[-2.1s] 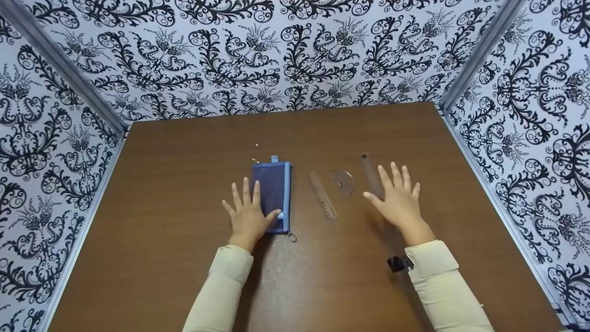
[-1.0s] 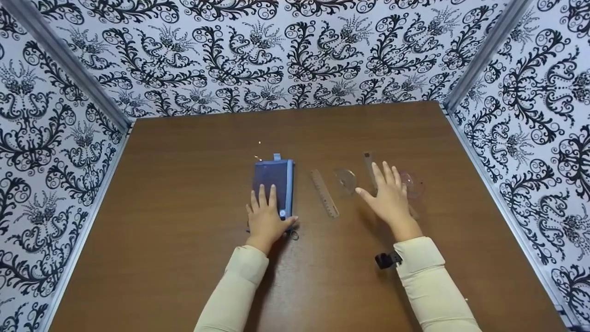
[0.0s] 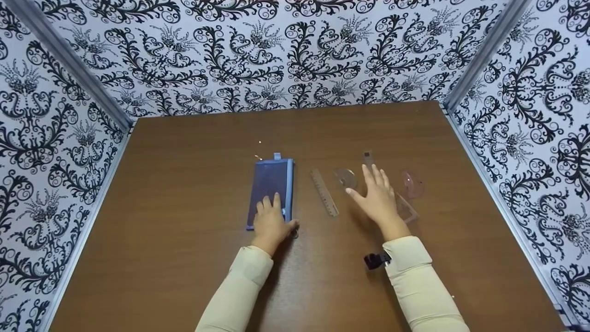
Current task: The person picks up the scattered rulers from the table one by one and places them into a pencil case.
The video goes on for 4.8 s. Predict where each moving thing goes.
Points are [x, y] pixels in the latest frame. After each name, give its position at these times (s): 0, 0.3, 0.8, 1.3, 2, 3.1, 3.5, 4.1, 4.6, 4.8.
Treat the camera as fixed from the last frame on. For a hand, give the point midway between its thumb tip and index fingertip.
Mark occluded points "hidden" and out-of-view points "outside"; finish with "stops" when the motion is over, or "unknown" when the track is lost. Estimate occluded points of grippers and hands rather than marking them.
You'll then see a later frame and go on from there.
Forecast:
right hand: [358, 179] [354, 179] [350, 181] [346, 182] [340, 186] [333, 193] [332, 196] [331, 201] stops

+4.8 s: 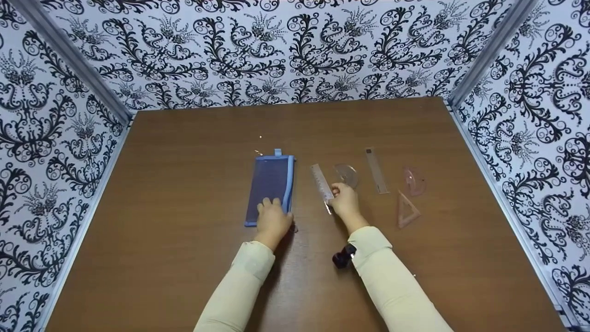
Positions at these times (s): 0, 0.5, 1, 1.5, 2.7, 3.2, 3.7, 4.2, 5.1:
clear straight ruler: [324, 188] [323, 188] [321, 187] [322, 187] [314, 190] [307, 191] [302, 192] [296, 194] [287, 191]
right hand: [333, 198] [332, 199] [331, 199] [332, 198] [321, 201] [314, 200] [307, 198] [300, 197] [291, 193]

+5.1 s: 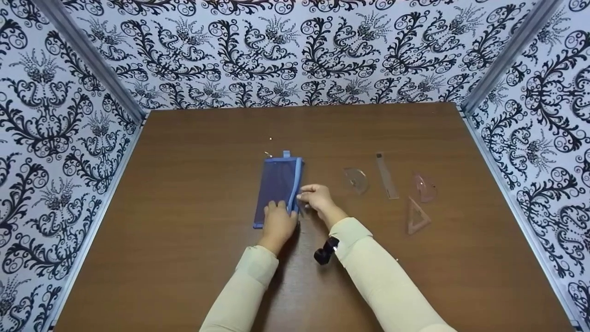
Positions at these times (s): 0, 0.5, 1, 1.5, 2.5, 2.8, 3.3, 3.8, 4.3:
right hand: [300, 196] [299, 195] [297, 197] [296, 201] [302, 196] [308, 193] [313, 186] [317, 180] [324, 175]

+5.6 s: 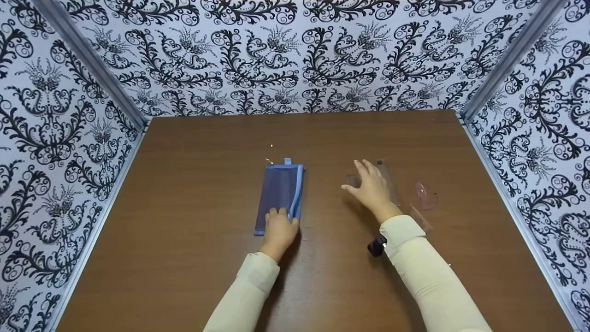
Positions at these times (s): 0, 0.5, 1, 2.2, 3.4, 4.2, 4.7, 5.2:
right hand: [351, 176] [355, 177] [360, 178] [365, 183] [364, 185] [362, 185] [364, 187] [361, 189]

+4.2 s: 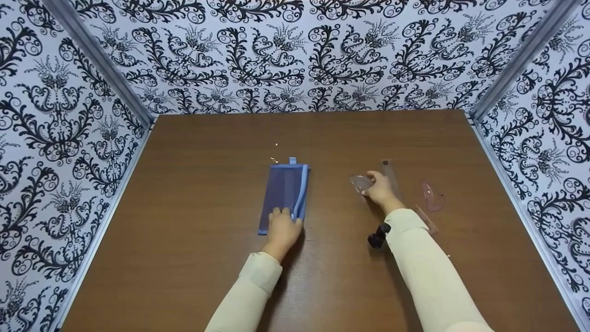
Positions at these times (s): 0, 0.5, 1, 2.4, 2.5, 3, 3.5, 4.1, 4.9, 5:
clear protractor: [361, 186] [362, 187] [361, 187] [361, 189] [360, 189] [355, 190] [346, 192] [335, 193] [321, 198] [321, 199]
right hand: [368, 185] [370, 188] [367, 190] [368, 189] [368, 189] [361, 189] [351, 191] [341, 193] [328, 198] [326, 199]

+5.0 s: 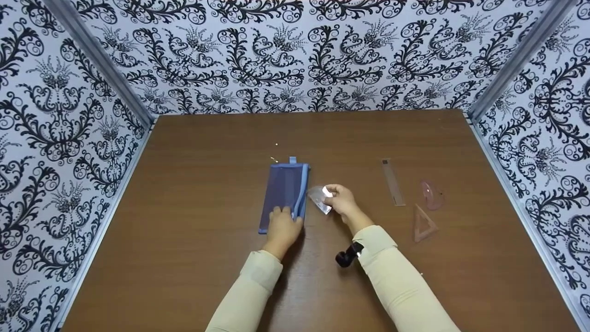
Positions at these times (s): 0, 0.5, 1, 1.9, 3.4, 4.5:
clear protractor: [321, 198] [313, 203] [309, 204] [301, 206] [296, 206] hidden
right hand: [326, 198] [317, 203] [312, 203] [306, 202] [304, 206] [303, 209]

